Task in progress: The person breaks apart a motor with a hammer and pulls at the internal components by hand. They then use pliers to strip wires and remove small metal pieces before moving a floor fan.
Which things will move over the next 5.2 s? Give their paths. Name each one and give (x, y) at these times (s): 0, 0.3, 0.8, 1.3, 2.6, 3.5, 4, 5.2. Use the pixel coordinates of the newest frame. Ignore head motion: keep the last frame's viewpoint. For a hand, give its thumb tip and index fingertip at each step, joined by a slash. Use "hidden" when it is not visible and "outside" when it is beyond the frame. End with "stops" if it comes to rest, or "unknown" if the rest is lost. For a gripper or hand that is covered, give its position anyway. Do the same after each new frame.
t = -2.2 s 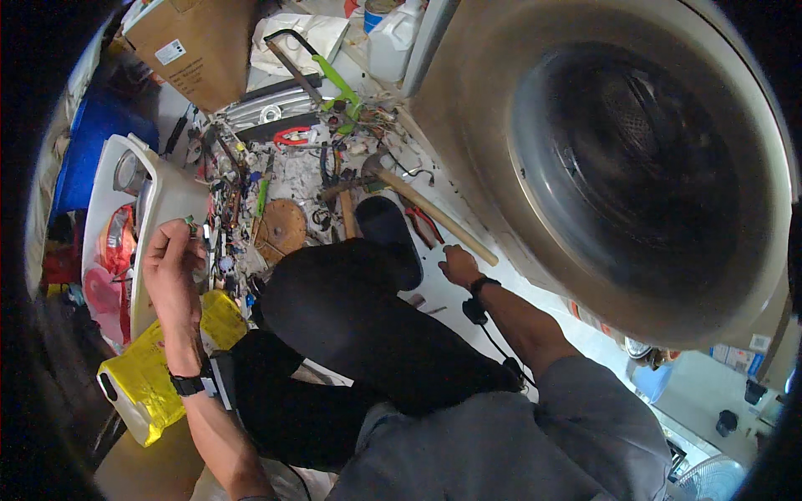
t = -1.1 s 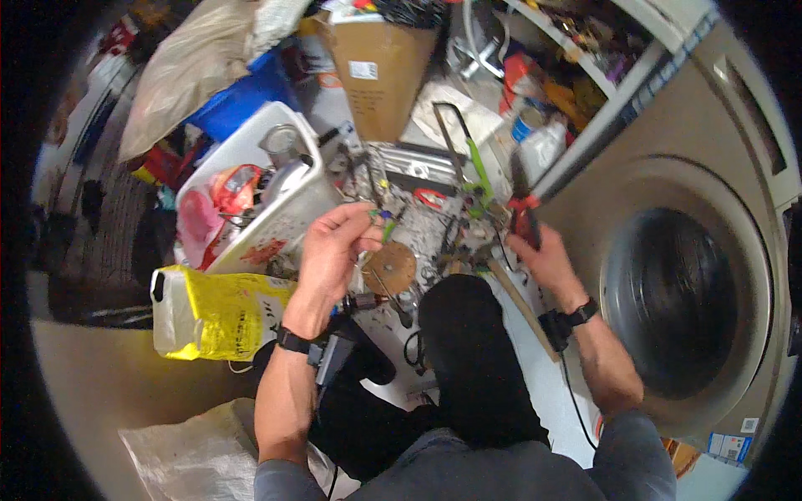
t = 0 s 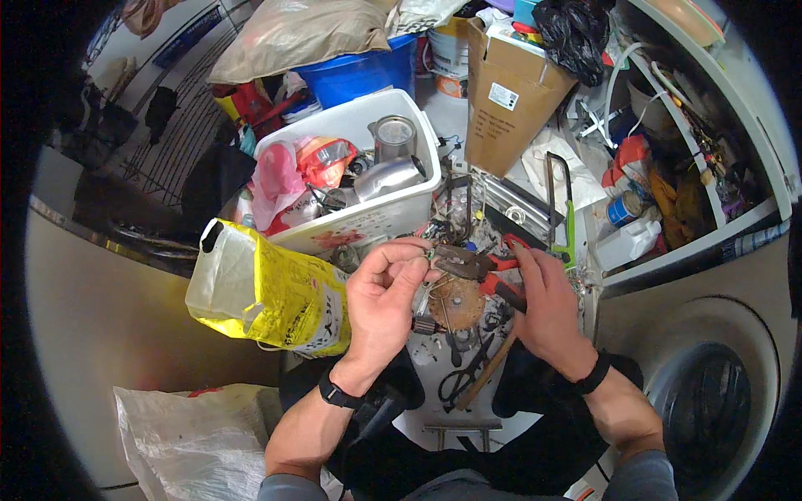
small green component with copper wire: (430, 254) (432, 257) (427, 255) (427, 256) (434, 258) (423, 264) (436, 283) (431, 269)
left hand: (420, 262)/(424, 254) (420, 263)/(428, 260) (411, 263)/(423, 262) (412, 260)/(423, 259) (425, 273)/(425, 273) (413, 266)/(415, 264) (425, 283)/(431, 277) (426, 281)/(424, 271)
right hand: (521, 303)/(519, 252) (528, 282)/(530, 241) (523, 274)/(523, 236) (523, 277)/(524, 238) (515, 307)/(514, 290) (530, 277)/(533, 257) (532, 279)/(531, 251) (537, 288)/(531, 242)

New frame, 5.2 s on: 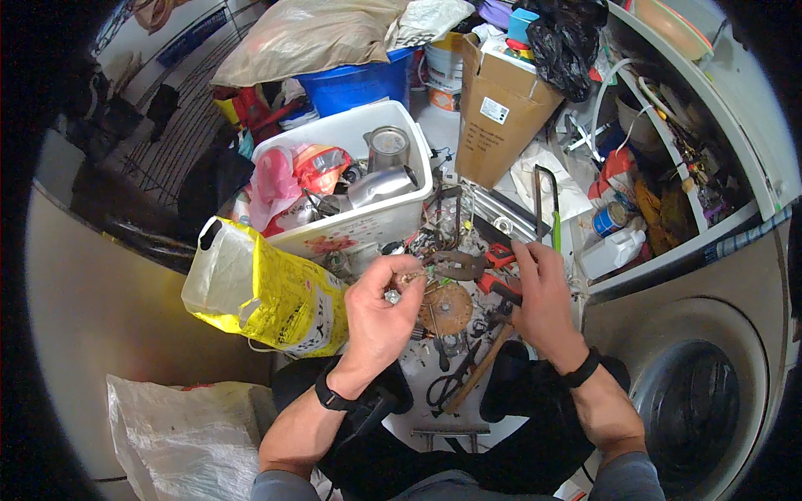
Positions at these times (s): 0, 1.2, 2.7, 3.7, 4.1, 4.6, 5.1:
red and black pliers: (489, 271) (460, 300) (477, 274) (521, 268) (480, 288) (491, 279) (487, 282)
small green component with copper wire: (424, 268) (422, 275) (420, 259) (392, 274) (426, 273) (427, 273) (432, 280)
left hand: (418, 279)/(416, 269) (420, 283)/(413, 263) (406, 264)/(412, 256) (388, 281)/(391, 281) (420, 276)/(425, 279) (421, 275)/(421, 286) (426, 281)/(427, 287)
right hand: (523, 289)/(518, 244) (467, 337)/(457, 322) (503, 293)/(504, 255) (532, 293)/(533, 276) (512, 303)/(505, 270) (530, 284)/(529, 244) (526, 288)/(522, 249)

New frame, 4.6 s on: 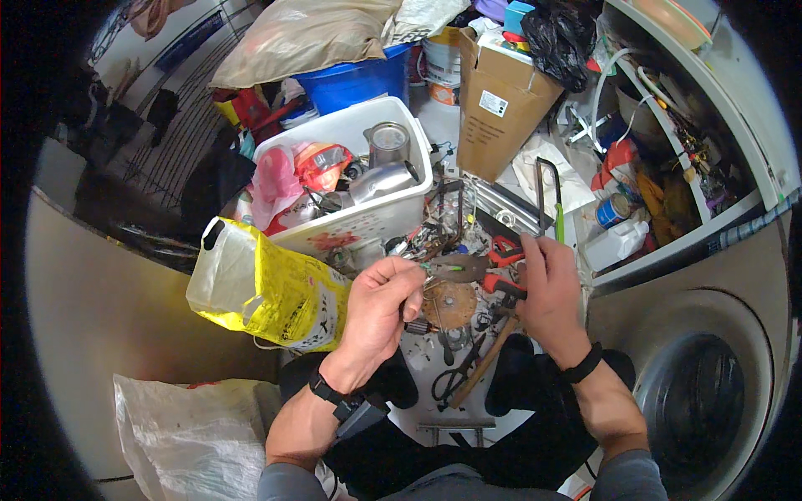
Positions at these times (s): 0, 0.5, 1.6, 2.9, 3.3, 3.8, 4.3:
red and black pliers: (491, 272) (487, 275) (505, 263) (490, 266) (478, 316) (476, 311) (502, 268)
small green component with copper wire: (425, 267) (430, 273) (429, 273) (460, 273) (439, 259) (448, 269) (474, 274)
left hand: (420, 269)/(420, 280) (424, 275)/(425, 280) (422, 271)/(431, 269) (449, 272)/(450, 254) (430, 257)/(426, 241) (441, 273)/(441, 259) (468, 278)/(468, 255)
right hand: (531, 277)/(528, 237) (526, 281)/(521, 241) (513, 289)/(512, 282) (498, 301)/(483, 301) (489, 348)/(483, 349) (489, 346)/(479, 348) (495, 314)/(491, 307)

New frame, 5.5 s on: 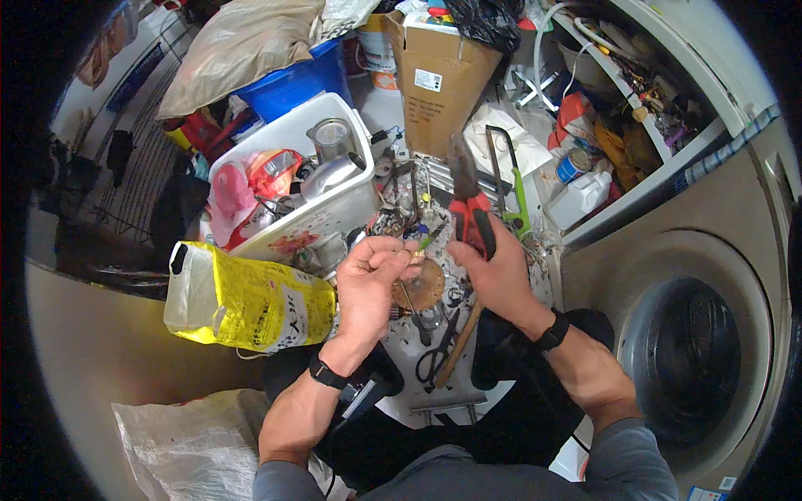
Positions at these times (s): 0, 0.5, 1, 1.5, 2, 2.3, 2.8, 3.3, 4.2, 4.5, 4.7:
red and black pliers: (470, 205) (493, 182) (489, 190) (517, 174) (511, 183) (513, 174) (418, 262) (427, 246) (427, 251) stops
small green component with copper wire: (417, 256) (408, 250) (403, 245) (377, 230) (365, 224) (360, 222) (340, 225) (349, 228) stops
left hand: (406, 253)/(407, 246) (386, 247)/(382, 236) (386, 246)/(385, 236) (351, 230)/(348, 223) (349, 229)/(347, 222) (346, 226)/(344, 222) (328, 225)/(325, 221) (336, 230)/(334, 227) (339, 233)/(337, 230) (334, 230)/(331, 229) (332, 230)/(330, 228)
right hand: (451, 248)/(460, 227) (466, 227)/(474, 215) (466, 234)/(475, 224) (491, 210)/(496, 192) (481, 224)/(488, 208) (473, 223)/(485, 210) (432, 289)/(427, 289) (443, 269)/(439, 239) (441, 276)/(438, 250) stops

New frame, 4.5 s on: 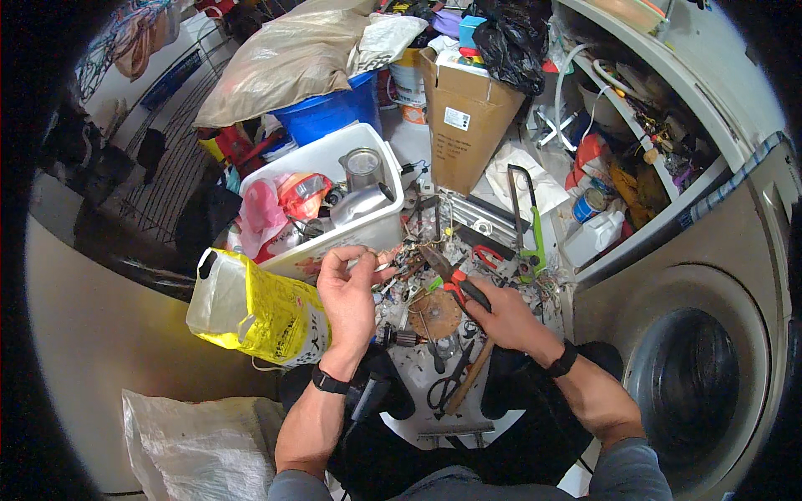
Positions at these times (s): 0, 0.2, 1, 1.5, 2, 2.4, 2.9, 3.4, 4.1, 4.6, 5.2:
red and black pliers: (455, 282) (453, 285) (503, 215) (486, 227) (511, 210) (501, 215) (484, 235) (505, 225) (507, 218) (497, 221) (530, 203)
small green component with copper wire: (383, 253) (382, 253) (432, 271) (461, 287) (472, 301) (455, 298) (457, 287) (465, 297) (467, 310) (457, 300) (458, 299)
left hand: (370, 255)/(368, 254) (368, 255)/(367, 253) (422, 272)/(423, 266) (464, 296)/(469, 297) (466, 309)/(473, 311) (453, 304)/(459, 303) (455, 294)/(453, 285) (461, 302)/(464, 294) (461, 317)/(463, 322) (453, 305)/(453, 313) (453, 304)/(451, 315)
right hand: (467, 304)/(464, 280) (465, 308)/(461, 283) (479, 246)/(479, 229) (463, 263)/(469, 250) (484, 247)/(487, 236) (480, 248)/(480, 237) (463, 275)/(468, 258) (480, 264)/(483, 249) (479, 255)/(483, 242) (475, 257)/(480, 245) (494, 240)/(500, 225)

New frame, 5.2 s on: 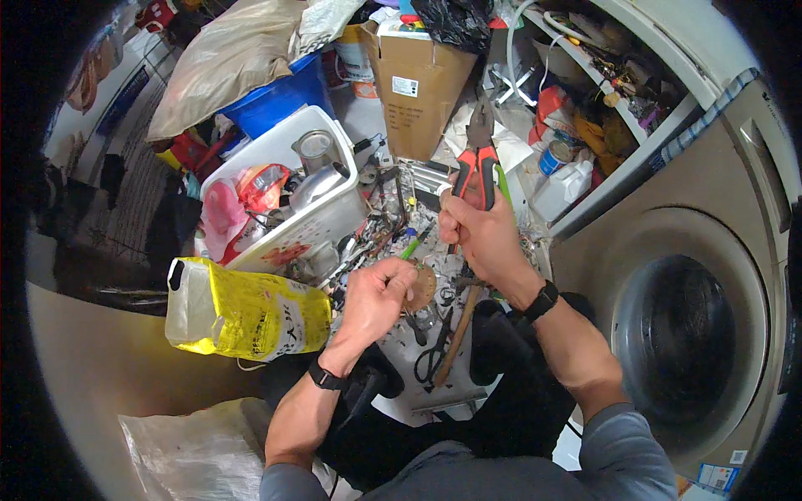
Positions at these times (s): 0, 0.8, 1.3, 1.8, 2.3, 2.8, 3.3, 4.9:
red and black pliers: (477, 158) (498, 151) (460, 165) (432, 194) (419, 208) (418, 213) (415, 223) (447, 202)
small green component with copper wire: (416, 268) (424, 277) (411, 259) (410, 253) (412, 256) (410, 261) (409, 260) (381, 265)
left hand: (412, 274)/(412, 286) (418, 281)/(418, 294) (405, 260)/(412, 271) (403, 260)/(409, 271) (409, 262)/(409, 254) (409, 266)/(405, 259) (402, 258)/(410, 270) (375, 262)/(380, 271)
right hand: (444, 202)/(449, 185) (464, 189)/(469, 179) (433, 214)/(435, 201) (427, 245)/(428, 224) (423, 259)/(422, 236) (421, 264)/(419, 237) (424, 262)/(426, 242) (449, 227)/(440, 214)

